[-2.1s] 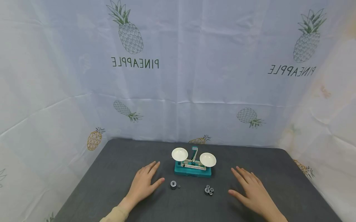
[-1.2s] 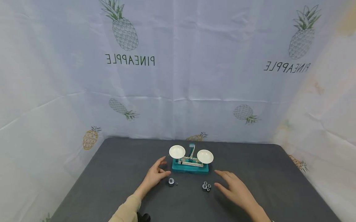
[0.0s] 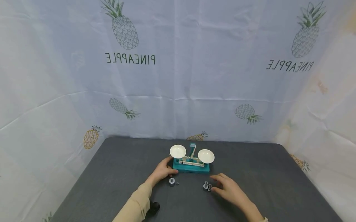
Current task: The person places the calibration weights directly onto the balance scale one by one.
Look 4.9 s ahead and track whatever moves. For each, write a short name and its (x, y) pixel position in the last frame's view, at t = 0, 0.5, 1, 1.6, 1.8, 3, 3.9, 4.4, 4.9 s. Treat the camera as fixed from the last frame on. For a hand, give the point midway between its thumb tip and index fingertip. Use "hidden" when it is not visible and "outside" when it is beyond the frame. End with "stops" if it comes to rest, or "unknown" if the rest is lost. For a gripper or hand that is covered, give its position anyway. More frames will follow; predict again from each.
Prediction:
small steel calibration weight: (210, 186) (210, 186) (210, 186) (210, 186) (210, 186) (210, 183) (213, 172) (214, 163) (212, 155)
right hand: (211, 186) (209, 191) (210, 193) (214, 191) (212, 189) (211, 187) (213, 176) (215, 167) (213, 159)

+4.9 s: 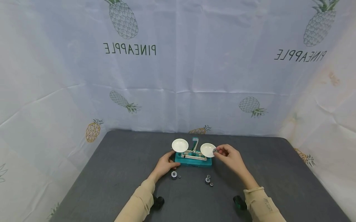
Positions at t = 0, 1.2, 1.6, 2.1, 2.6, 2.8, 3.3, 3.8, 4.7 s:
small steel calibration weight: (215, 150) (206, 148) stops
right hand: (216, 154) (207, 151) (207, 151) (208, 151) (214, 160) (215, 165) (213, 177) (213, 184) (212, 189)

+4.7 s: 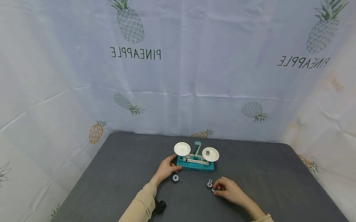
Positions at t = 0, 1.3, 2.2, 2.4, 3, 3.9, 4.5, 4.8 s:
small steel calibration weight: (214, 190) (219, 169) (213, 153) stops
right hand: (214, 194) (220, 172) (214, 155) (213, 155) (213, 155) (214, 153) (219, 168) (218, 177)

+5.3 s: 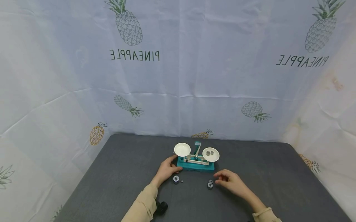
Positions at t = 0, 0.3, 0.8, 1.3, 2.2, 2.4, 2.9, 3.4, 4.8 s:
small steel calibration weight: (211, 181) (211, 181) (211, 181) (212, 182) (214, 183) (215, 182) (216, 177) (219, 166) (210, 155)
right hand: (215, 182) (214, 182) (212, 185) (213, 186) (215, 187) (216, 186) (217, 181) (220, 169) (210, 159)

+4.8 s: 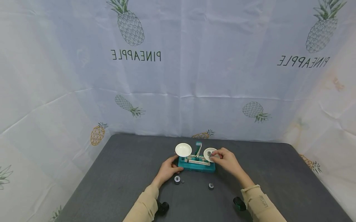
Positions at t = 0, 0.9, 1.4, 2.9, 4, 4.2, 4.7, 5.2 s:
medium steel calibration weight: (211, 186) (211, 186) (211, 186) (211, 186) (212, 185) (211, 183) (214, 173) (217, 159)
right hand: (211, 159) (212, 157) (216, 165) (213, 188) (212, 189) (212, 187) (215, 177) (218, 162)

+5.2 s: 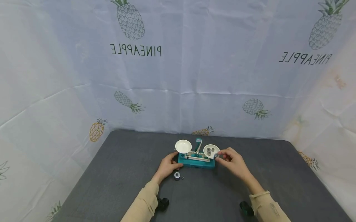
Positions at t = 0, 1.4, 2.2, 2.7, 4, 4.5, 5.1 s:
right hand: (218, 159) (215, 154) (216, 153) (218, 153) (181, 172) (177, 176) (176, 178)

